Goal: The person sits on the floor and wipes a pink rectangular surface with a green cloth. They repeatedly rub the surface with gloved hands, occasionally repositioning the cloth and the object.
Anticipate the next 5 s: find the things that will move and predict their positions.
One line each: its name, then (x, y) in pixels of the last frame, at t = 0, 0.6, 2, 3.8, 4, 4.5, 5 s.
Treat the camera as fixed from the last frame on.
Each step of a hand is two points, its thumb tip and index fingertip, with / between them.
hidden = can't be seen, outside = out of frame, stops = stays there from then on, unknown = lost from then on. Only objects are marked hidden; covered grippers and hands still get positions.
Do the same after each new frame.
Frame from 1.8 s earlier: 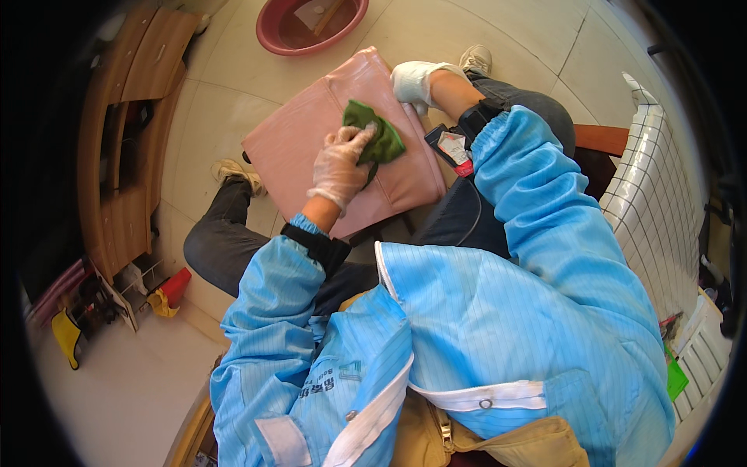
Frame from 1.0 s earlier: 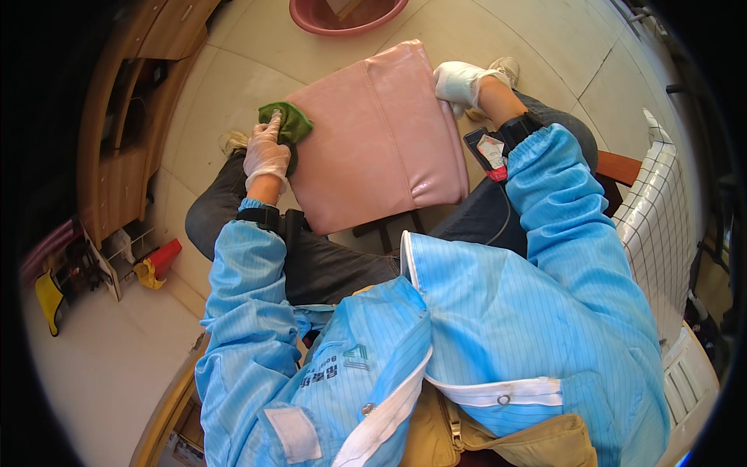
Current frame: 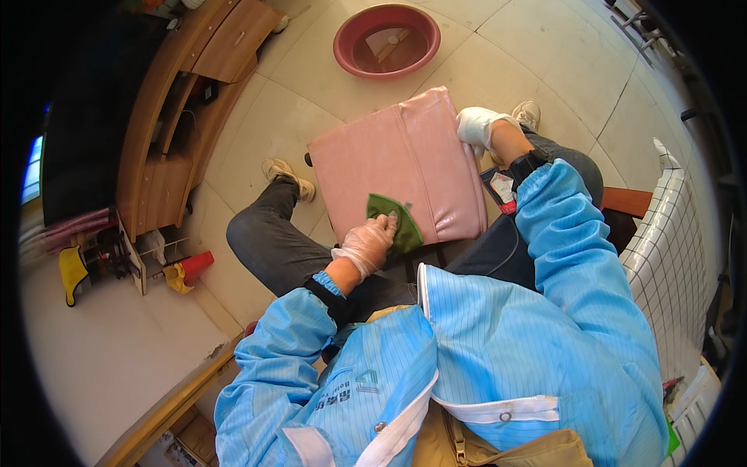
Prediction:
green cloth: (394, 222) (399, 155) (410, 170) (399, 123) (404, 121) (434, 120) (453, 148)
left hand: (380, 244)/(389, 214) (389, 173)/(393, 143) (401, 194)/(409, 163) (380, 132)/(393, 109) (394, 122)/(385, 111) (436, 117)/(422, 93) (452, 165)/(458, 139)
right hand: (467, 138)/(465, 146) (467, 139)/(467, 150) (465, 138)/(464, 148) (465, 143)/(463, 144) (451, 134)/(461, 144) (452, 101)/(453, 128) (451, 97)/(455, 137)

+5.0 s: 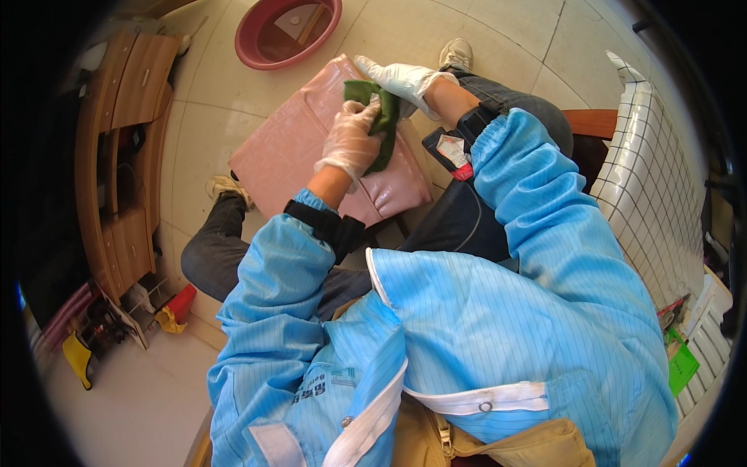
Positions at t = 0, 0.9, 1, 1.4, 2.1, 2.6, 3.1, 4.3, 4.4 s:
green cloth: (376, 114) (392, 199) (385, 201) (314, 175) (263, 149) (290, 120) (332, 124) (299, 191) (289, 184)
left hand: (380, 133)/(379, 104) (384, 213)/(410, 204) (378, 216)/(402, 207) (299, 200)/(318, 172) (256, 155)/(245, 137) (285, 136)/(272, 112) (336, 153)/(330, 120) (294, 210)/(289, 184) (287, 201)/(279, 177)
right hand: (355, 64)/(377, 101) (369, 81)/(387, 101) (365, 84)/(383, 103) (357, 93)/(383, 107) (367, 104)/(385, 105) (374, 108)/(388, 106) (373, 107)/(386, 105) (364, 100)/(388, 101) (365, 100)/(389, 101)

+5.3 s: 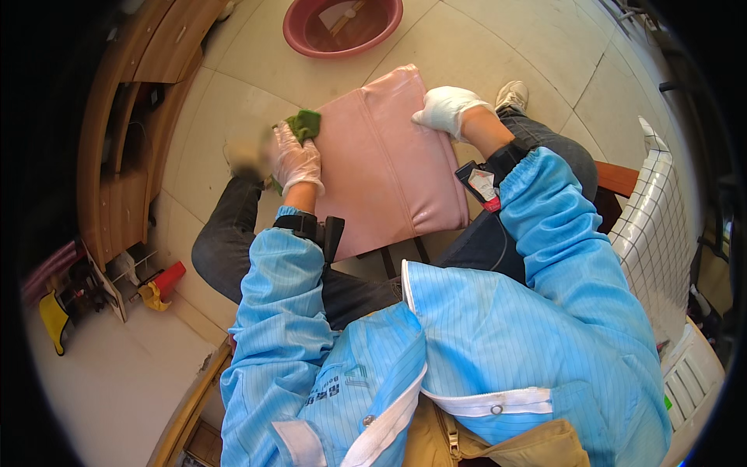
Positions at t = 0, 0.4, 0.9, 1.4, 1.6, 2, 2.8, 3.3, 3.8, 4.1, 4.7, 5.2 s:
green cloth: (299, 133) (358, 106) (381, 136) (404, 196) (392, 213) (353, 230) (352, 177) (378, 170) (321, 130) (310, 132) (309, 185) (308, 171)
left hand: (310, 137)/(285, 122) (362, 118)/(345, 86) (375, 166)/(385, 134) (392, 226)/(412, 201) (380, 237)/(400, 218) (336, 252)/(350, 233) (358, 196)/(347, 167) (379, 191)/(381, 158) (323, 123)/(307, 105) (308, 124)/(288, 111) (317, 180)/(290, 168) (318, 167)/(294, 152)

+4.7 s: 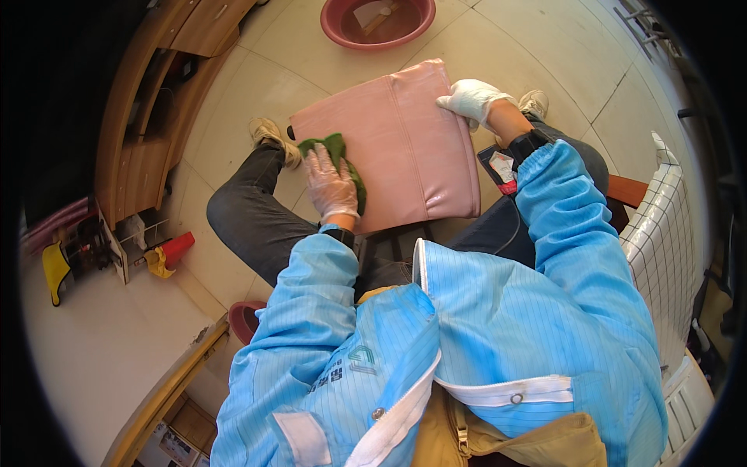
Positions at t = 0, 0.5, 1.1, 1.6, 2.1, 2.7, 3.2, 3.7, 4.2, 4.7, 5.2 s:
green cloth: (333, 162) (333, 149) (325, 121) (324, 139) (370, 156) (360, 124) (355, 110) (351, 110) (413, 150) (433, 177) (429, 145)
left hand: (341, 158)/(317, 144) (344, 146)/(322, 129) (325, 114)/(311, 99) (335, 134)/(315, 117) (386, 165)/(367, 140) (372, 135)/(361, 108) (360, 109)/(349, 87) (362, 111)/(337, 90) (417, 176)/(423, 141) (430, 203)/(451, 177) (421, 166)/(442, 136)
right hand: (440, 101)/(457, 113) (441, 101)/(459, 112) (443, 104)/(463, 113) (441, 103)/(459, 113) (440, 101)/(456, 109) (443, 104)/(458, 111) (449, 107)/(460, 114) (454, 118)/(463, 126) (448, 116)/(455, 122) stops

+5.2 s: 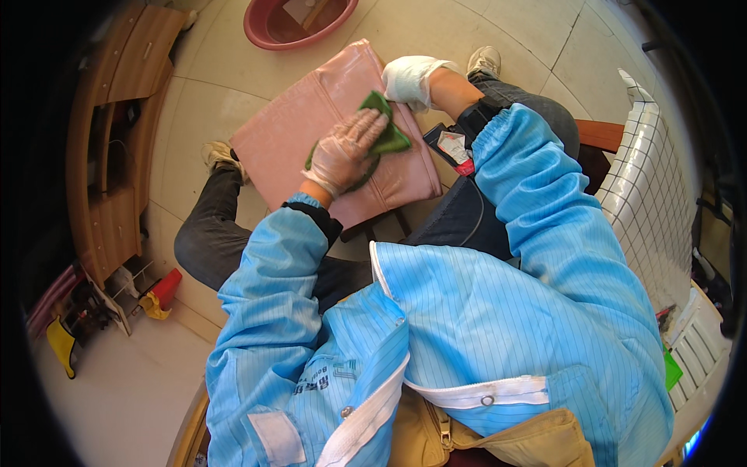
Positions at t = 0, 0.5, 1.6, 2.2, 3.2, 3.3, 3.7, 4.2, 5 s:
green cloth: (375, 132) (341, 84) (393, 175) (306, 132) (269, 163) (277, 168) (312, 159) (327, 117) (329, 101)
left hand: (372, 155)/(386, 120) (353, 95)/(346, 66) (387, 198)/(412, 173) (306, 149)/(306, 117) (274, 155)/(246, 148) (287, 161)/(255, 155) (331, 173)/(309, 142) (338, 133)/(328, 100) (336, 112)/(336, 82)
right hand: (393, 95)/(399, 96) (365, 82)/(397, 96) (359, 69)/(392, 94) (362, 78)/(395, 96) (362, 79)/(401, 101) stops

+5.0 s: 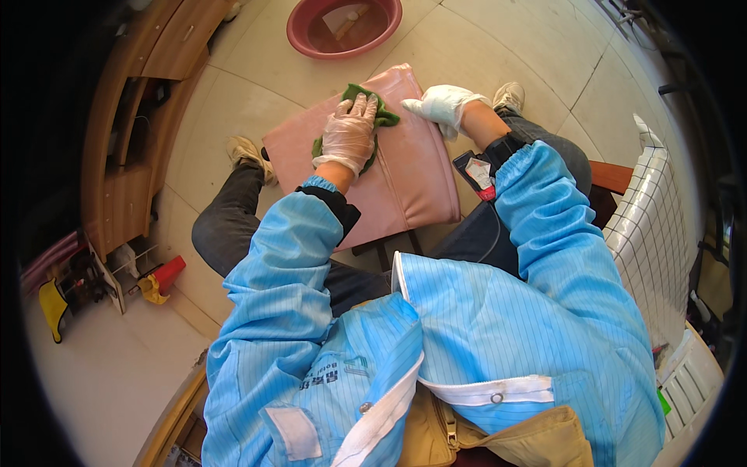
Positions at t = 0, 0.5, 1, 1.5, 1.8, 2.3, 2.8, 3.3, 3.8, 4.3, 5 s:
green cloth: (363, 116) (371, 164) (337, 186) (312, 170) (292, 169) (274, 158) (275, 159) (264, 166) (250, 160) (253, 160) (261, 172)
pink leather cube ottoman: (363, 159) (367, 154) (365, 158) (364, 161) (370, 161) (367, 163) (366, 160) (359, 148) (338, 100) (343, 102) (345, 115)
left hand: (369, 127)/(372, 98) (375, 186)/(384, 150) (337, 213)/(344, 174) (325, 208)/(312, 155) (290, 171)/(279, 144) (268, 141)/(275, 141) (264, 142)/(273, 141) (248, 152)/(257, 147) (231, 146)/(240, 133) (238, 146)/(244, 132) (247, 162)/(248, 145)
right hand: (403, 104)/(433, 122) (396, 103)/(420, 113) (398, 111)/(417, 116) (403, 91)/(424, 93) (401, 87)/(424, 88) (401, 83)/(419, 95) (401, 82)/(416, 95) (413, 86)/(419, 96) (423, 88)/(450, 99) (404, 46)/(424, 32) (406, 64)/(411, 52)

